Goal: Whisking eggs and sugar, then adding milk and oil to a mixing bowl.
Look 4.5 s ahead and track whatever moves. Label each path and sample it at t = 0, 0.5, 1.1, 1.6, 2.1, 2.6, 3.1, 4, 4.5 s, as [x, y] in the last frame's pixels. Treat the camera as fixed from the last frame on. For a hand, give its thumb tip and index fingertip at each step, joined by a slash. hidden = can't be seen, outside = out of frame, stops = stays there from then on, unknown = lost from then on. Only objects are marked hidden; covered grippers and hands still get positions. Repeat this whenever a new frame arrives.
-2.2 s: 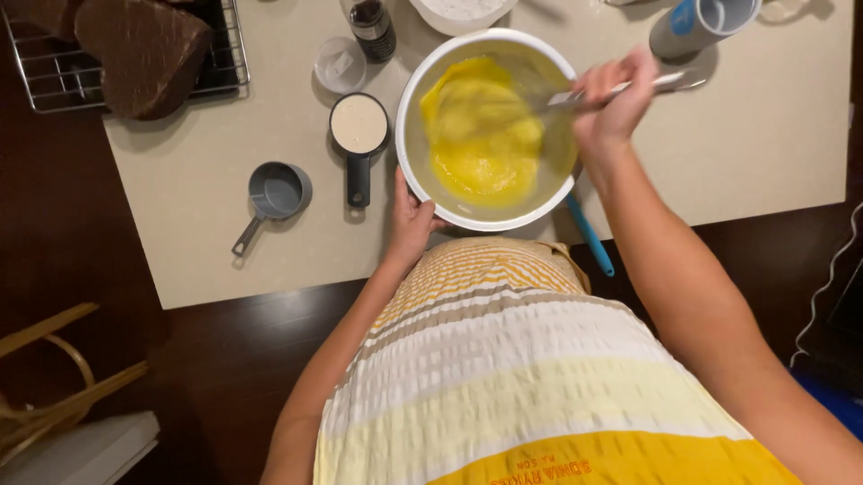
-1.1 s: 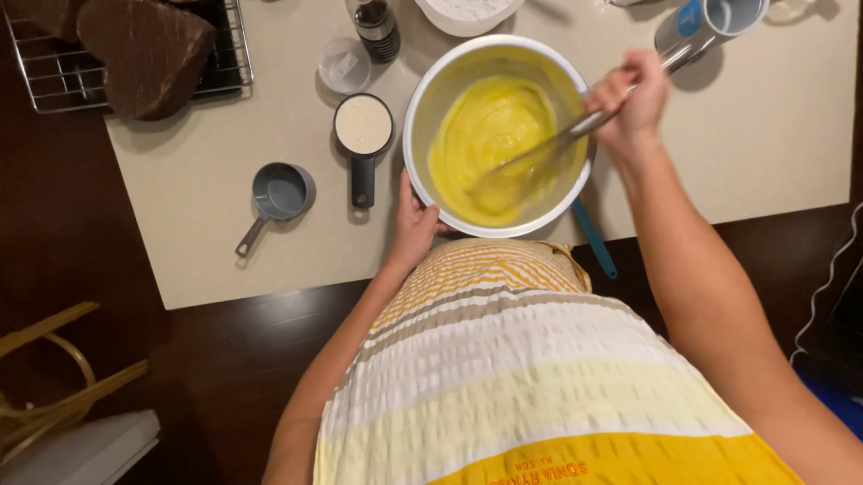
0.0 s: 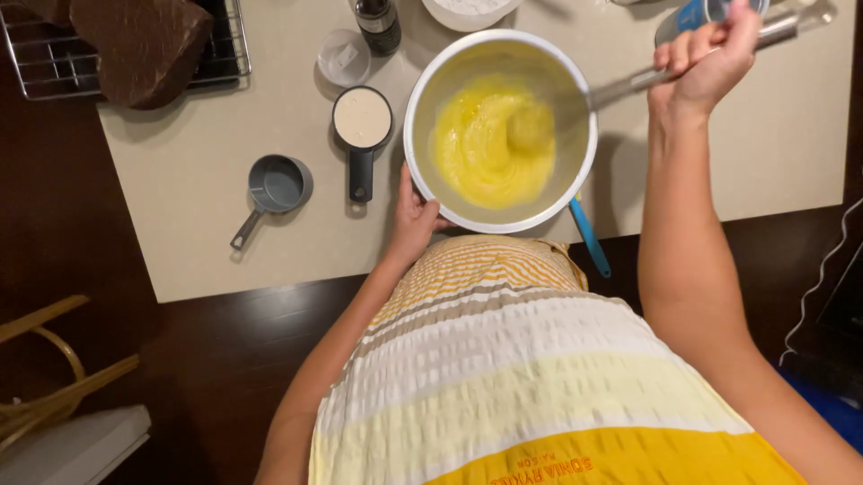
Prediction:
metal whisk: [641, 81] [568, 113] [601, 93] [637, 95] [572, 102] [635, 88] [589, 117] [598, 97] [609, 130]
right hand: [727, 11]/[701, 49] [650, 46]/[637, 77] [702, 35]/[678, 72] [703, 22]/[686, 61] [669, 33]/[652, 67] [692, 17]/[680, 59] [691, 41]/[673, 79] [690, 41]/[670, 74] [671, 48]/[665, 82]

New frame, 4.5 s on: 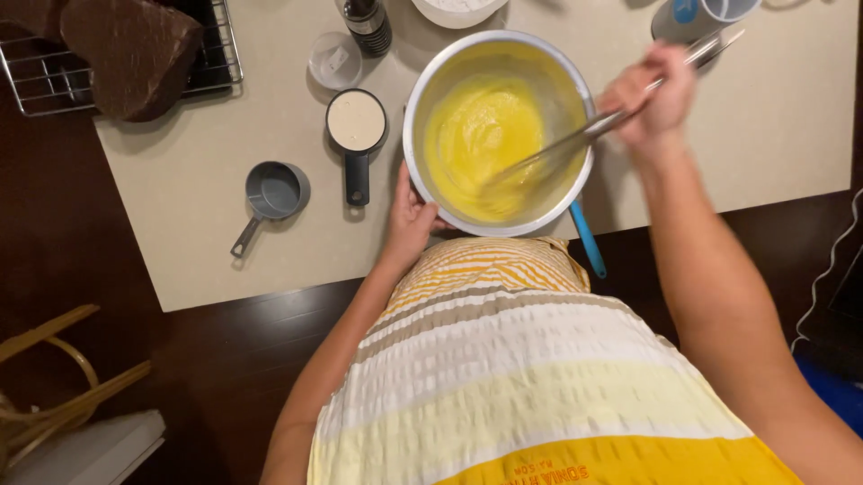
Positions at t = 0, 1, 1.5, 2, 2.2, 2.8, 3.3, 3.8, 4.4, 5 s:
metal whisk: [603, 124] [582, 104] [631, 84] [568, 97] [632, 67] [582, 128] [637, 155] [636, 112] [563, 116] [592, 91]
left hand: [434, 200]/[404, 156] [443, 190]/[412, 147] [438, 197]/[407, 154] [441, 198]/[416, 159] [440, 202]/[418, 165] [437, 206]/[415, 164] [444, 189]/[417, 136] [431, 189]/[406, 139] [422, 194]/[401, 147] [423, 197]/[405, 153]
right hand: [663, 38]/[658, 73] [674, 43]/[656, 76] [705, 16]/[689, 59] [660, 26]/[646, 66] [685, 3]/[673, 44] [642, 47]/[635, 81] [729, 86]/[711, 136] [726, 40]/[702, 78] [650, 50]/[634, 88] [689, 31]/[665, 71]

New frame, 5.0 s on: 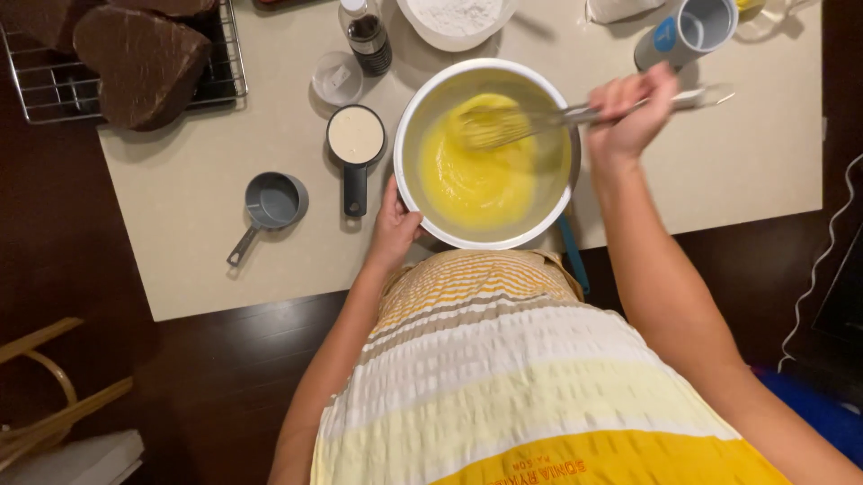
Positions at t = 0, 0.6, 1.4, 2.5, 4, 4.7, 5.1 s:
metal whisk: [584, 115] [615, 97] [567, 141] [587, 133] [623, 120] [553, 179] [547, 181]
left hand: [421, 211]/[404, 167] [425, 208]/[403, 168] [425, 206]/[407, 165] [425, 209]/[402, 169] [417, 215]/[396, 176] [352, 176]/[354, 173] [349, 176]/[353, 180]
right hand: [673, 63]/[652, 99] [687, 55]/[661, 93] [648, 79]/[633, 110] [628, 64]/[628, 93] [710, 59]/[691, 92] [576, 158]/[582, 179] [569, 161]/[577, 181]

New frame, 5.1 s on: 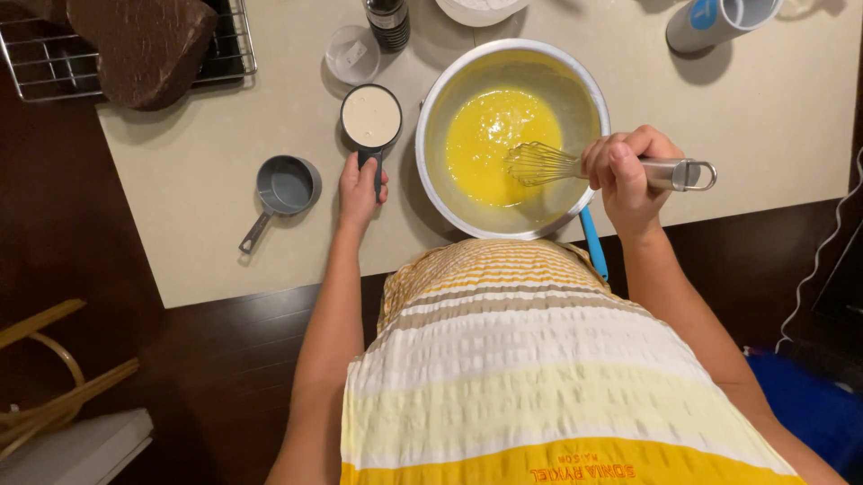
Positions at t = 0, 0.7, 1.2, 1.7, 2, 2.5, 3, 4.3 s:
metal whisk: [593, 167] [618, 165] [640, 165] [675, 166] [682, 166] [686, 168] [681, 133] [645, 118]
large black measuring cup: [371, 120] [400, 105] [482, 127] [485, 116] [492, 107] [508, 130] [485, 100] [484, 101]
left hand: [372, 159]/[376, 164] [384, 155]/[387, 156] [452, 163]/[447, 164] [458, 158]/[446, 150] [455, 155]/[455, 144] [440, 155]/[466, 129] [433, 156]/[448, 117] [432, 152]/[447, 115]
right hand: [620, 146]/[625, 168] [636, 141]/[638, 161] [647, 145]/[645, 164] [732, 142]/[710, 163] [741, 148]/[715, 168] [754, 154]/[715, 171] [772, 121]/[721, 140] [711, 59]/[690, 88]

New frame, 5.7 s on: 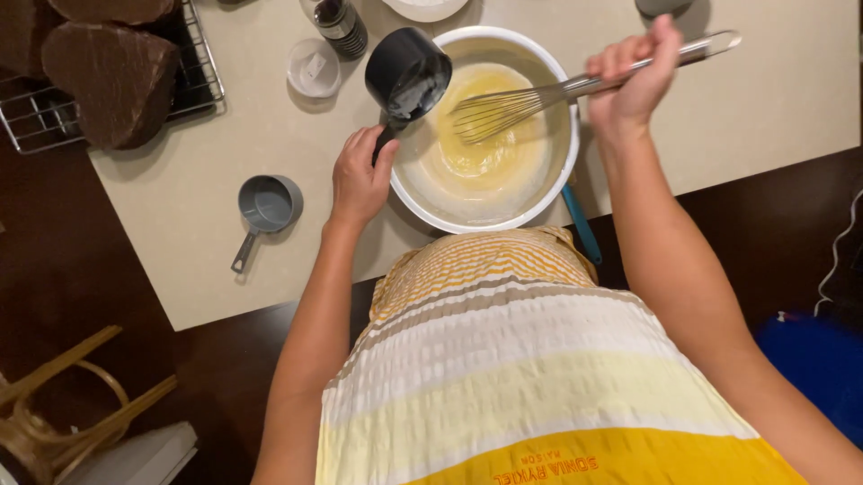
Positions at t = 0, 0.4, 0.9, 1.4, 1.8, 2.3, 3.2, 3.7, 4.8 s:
metal whisk: [584, 84] [557, 115] stops
large black measuring cup: [409, 75] [406, 81] [402, 80] [424, 83] [427, 92] [418, 86] [409, 81] [412, 95] [416, 91]
blue silicone spatula: [577, 213] [577, 213] [576, 183] [591, 161] [471, 115] [470, 121] [456, 134] [483, 124] [480, 116]
left hand: [392, 142]/[384, 129] [395, 145]/[392, 131] [391, 143]/[389, 131] [409, 147]/[411, 132] [413, 150]/[414, 135] [412, 149]/[409, 134] [401, 150]/[399, 133] stops
right hand: [671, 19]/[646, 51] [596, 138]/[593, 124] [577, 205]/[586, 198] [637, 225]/[619, 179] [532, 147]/[493, 114] [521, 171]/[486, 124] [523, 155]/[479, 124] [541, 140]/[497, 122] [537, 149]/[498, 112]

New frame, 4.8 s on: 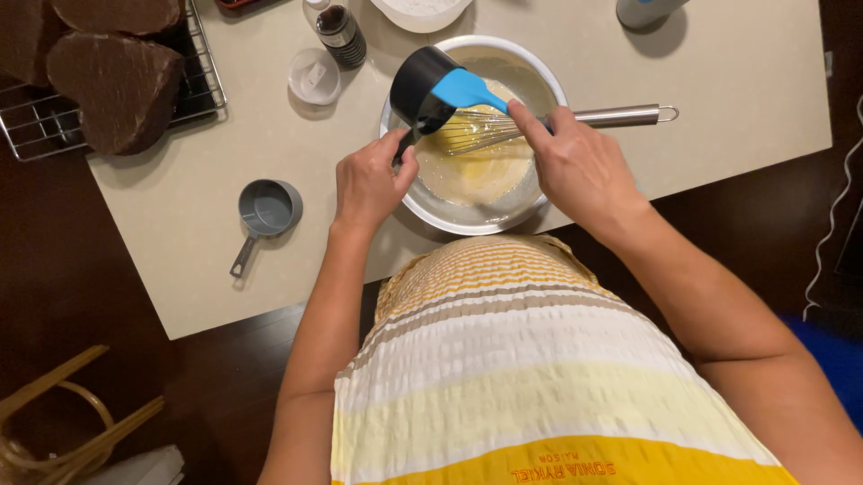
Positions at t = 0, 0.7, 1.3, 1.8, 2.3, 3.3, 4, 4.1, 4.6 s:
large black measuring cup: [426, 90] [437, 95] [437, 92] [434, 87] [443, 94] [452, 94] [448, 93] [446, 90] [422, 84]
blue silicone spatula: [498, 104] [476, 117] [499, 151] [477, 124] [492, 127] [493, 140] [496, 131] [510, 156] [518, 150]
right hand: [544, 146]/[507, 109] [510, 147]/[488, 111] [539, 184]/[512, 146] [532, 155]/[492, 114] [534, 162]/[501, 121] [548, 177]/[511, 138] [544, 169]/[511, 129] [549, 186]/[517, 143] [579, 197]/[541, 156]

